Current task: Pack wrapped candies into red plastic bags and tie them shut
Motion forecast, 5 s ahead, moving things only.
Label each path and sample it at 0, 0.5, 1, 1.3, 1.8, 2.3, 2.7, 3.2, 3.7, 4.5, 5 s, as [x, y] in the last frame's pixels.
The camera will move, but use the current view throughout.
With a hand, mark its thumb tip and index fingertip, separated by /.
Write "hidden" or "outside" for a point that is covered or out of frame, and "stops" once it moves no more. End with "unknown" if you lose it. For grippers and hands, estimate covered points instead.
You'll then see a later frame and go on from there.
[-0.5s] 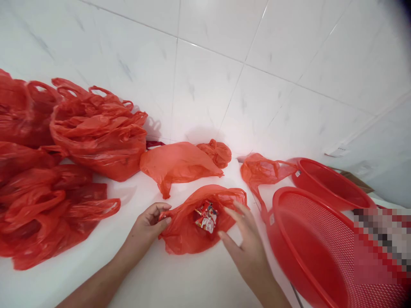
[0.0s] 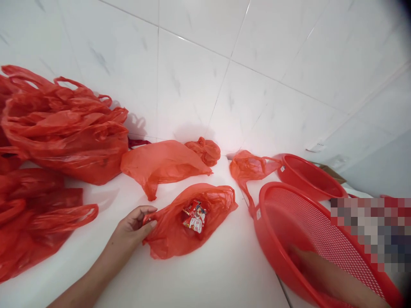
red plastic bag for candies: [190, 221] [190, 221] [183, 223] [189, 221] [193, 218] [209, 181] [188, 215] [183, 208] [185, 220] [189, 215] [185, 216]
red and gold wrapped candy: hidden [302, 232] [192, 209] [190, 206] [190, 206] hidden hidden hidden hidden hidden hidden
left hand: [158, 219]/[155, 212] [159, 219]/[156, 212] [157, 220]/[156, 213] [156, 220]/[154, 207] [163, 228]/[160, 226] [152, 134]/[157, 136] [197, 140]/[205, 136] [135, 216]/[135, 188] [171, 208]/[173, 205] [181, 202]/[189, 196] [174, 196]/[177, 193]

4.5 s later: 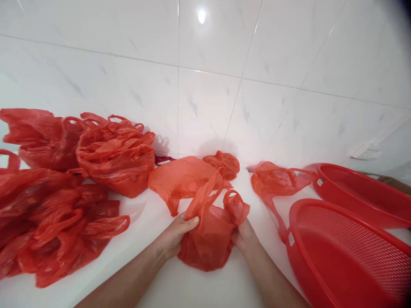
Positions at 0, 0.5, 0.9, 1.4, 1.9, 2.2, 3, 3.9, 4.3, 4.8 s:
red plastic bag for candies: [209, 233] [204, 234] [205, 234] [205, 231] [208, 235] [204, 240] [207, 249] [209, 246] [207, 249] [208, 251]
left hand: [200, 219]/[208, 212] [194, 211]/[197, 208] [193, 217]/[194, 211] [191, 214]/[189, 200] [191, 222]/[190, 203] [190, 221]/[189, 207] [208, 224]/[204, 217] [200, 218]/[199, 224] [202, 215]/[197, 221] [205, 220]/[196, 222]
right hand: [230, 201]/[225, 204] [227, 207]/[224, 208] [246, 201]/[235, 197] [244, 209]/[231, 200] [240, 202]/[242, 200] [240, 201]/[225, 206] [203, 228]/[203, 224] [217, 216]/[216, 226] [228, 206]/[204, 213] [210, 224]/[208, 212]

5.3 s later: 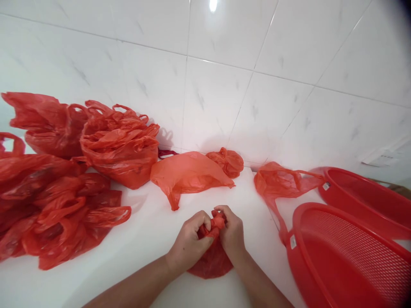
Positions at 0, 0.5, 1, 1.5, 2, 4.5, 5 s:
red plastic bag for candies: [212, 252] [210, 253] [210, 249] [212, 249] [227, 237] hidden hidden
left hand: [209, 235]/[206, 234] [197, 236]/[202, 238] [199, 233]/[200, 231] [198, 236]/[207, 236] [213, 253]/[208, 263] unknown
right hand: [219, 219]/[214, 212] [216, 220]/[208, 209] [215, 220]/[216, 216] [224, 215]/[218, 205] [246, 199]/[248, 199] [222, 213]/[219, 209] [223, 213]/[220, 209]

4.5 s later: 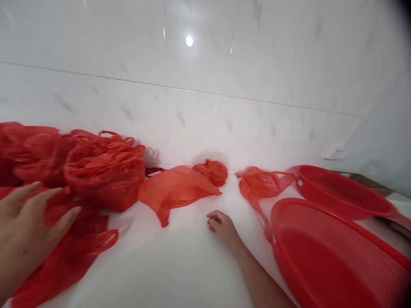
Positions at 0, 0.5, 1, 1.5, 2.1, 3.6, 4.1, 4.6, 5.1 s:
flat empty red plastic bag: [175, 189] [174, 190] [172, 191] [169, 195] [171, 198] [151, 216] [133, 226] stops
torn red plastic bag: [261, 184] [261, 184] [261, 184] [261, 184] [238, 176] hidden [156, 201] [154, 207] [161, 197]
small knotted red bag bundle: [212, 172] [212, 172] [212, 172] [212, 172] [212, 172] hidden [161, 198] [155, 202] hidden
right hand: [211, 221]/[208, 218] [212, 221]/[209, 217] [217, 249]/[211, 235] [240, 199]/[251, 188] [223, 189]/[221, 182] unknown

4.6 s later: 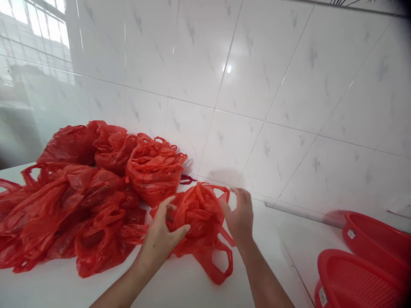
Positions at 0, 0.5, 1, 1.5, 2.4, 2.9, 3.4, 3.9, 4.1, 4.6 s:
torn red plastic bag: [198, 214] [210, 207] [253, 275] [260, 256] [251, 253] [254, 256] [247, 259] [243, 265] [247, 266] [251, 258]
left hand: [189, 226]/[178, 201] [173, 205]/[168, 209] [196, 272]/[212, 273] [206, 221]/[197, 225] [227, 203]/[230, 205] [238, 217]/[237, 223] [228, 225]/[231, 203] [223, 221]/[230, 226] [222, 223]/[228, 228] [231, 227]/[234, 234]
right hand: [222, 201]/[227, 189] [258, 188]/[257, 187] [293, 204]/[297, 210] [305, 207]/[311, 216] [245, 227]/[234, 204] [252, 223]/[243, 204] [234, 224]/[227, 215] [237, 220]/[233, 218] [241, 221]/[237, 224] [241, 222]/[227, 212]

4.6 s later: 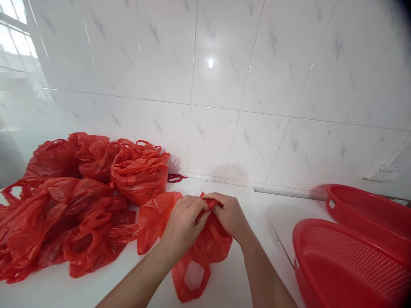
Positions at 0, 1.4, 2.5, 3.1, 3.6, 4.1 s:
flat empty red plastic bag: [159, 218] [173, 226] [183, 226] [203, 221] [200, 215] [197, 230]
torn red plastic bag: [213, 233] [227, 195] [226, 183] stops
left hand: [205, 211]/[207, 217] [185, 226]/[188, 214] [197, 260]/[198, 222] [175, 231]/[175, 220] [159, 217]/[160, 214] [164, 233]/[166, 242]
right hand: [215, 206]/[202, 199] [228, 196]/[234, 188] [210, 220]/[206, 211] [229, 222]/[227, 221] [237, 216]/[230, 216] [238, 216]/[234, 220]

